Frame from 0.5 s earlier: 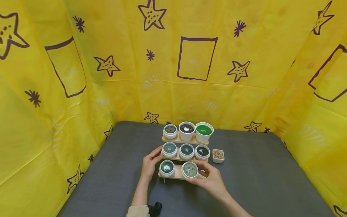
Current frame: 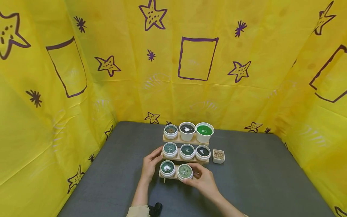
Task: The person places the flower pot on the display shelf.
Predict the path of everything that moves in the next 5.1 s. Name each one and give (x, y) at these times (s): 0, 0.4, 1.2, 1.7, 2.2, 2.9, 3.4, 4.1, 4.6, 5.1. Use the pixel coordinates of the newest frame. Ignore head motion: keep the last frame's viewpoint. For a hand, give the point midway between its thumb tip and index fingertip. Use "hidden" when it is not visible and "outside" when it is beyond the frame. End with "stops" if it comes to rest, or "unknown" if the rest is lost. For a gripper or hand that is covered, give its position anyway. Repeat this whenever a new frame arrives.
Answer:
right hand: (183, 174) (182, 173) (182, 173) (185, 173) (194, 174) (216, 163) (221, 154) (220, 157) (220, 158) (221, 162)

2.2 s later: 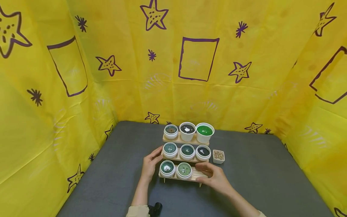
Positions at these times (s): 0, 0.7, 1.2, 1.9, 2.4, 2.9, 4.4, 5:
square white pot with pebbles: (219, 156) (219, 156) (219, 156) (219, 157) (218, 158) (219, 162) (208, 173) (203, 172)
right hand: (194, 174) (216, 164) (221, 154) (220, 157) (220, 159) (221, 163) (209, 175) (205, 174)

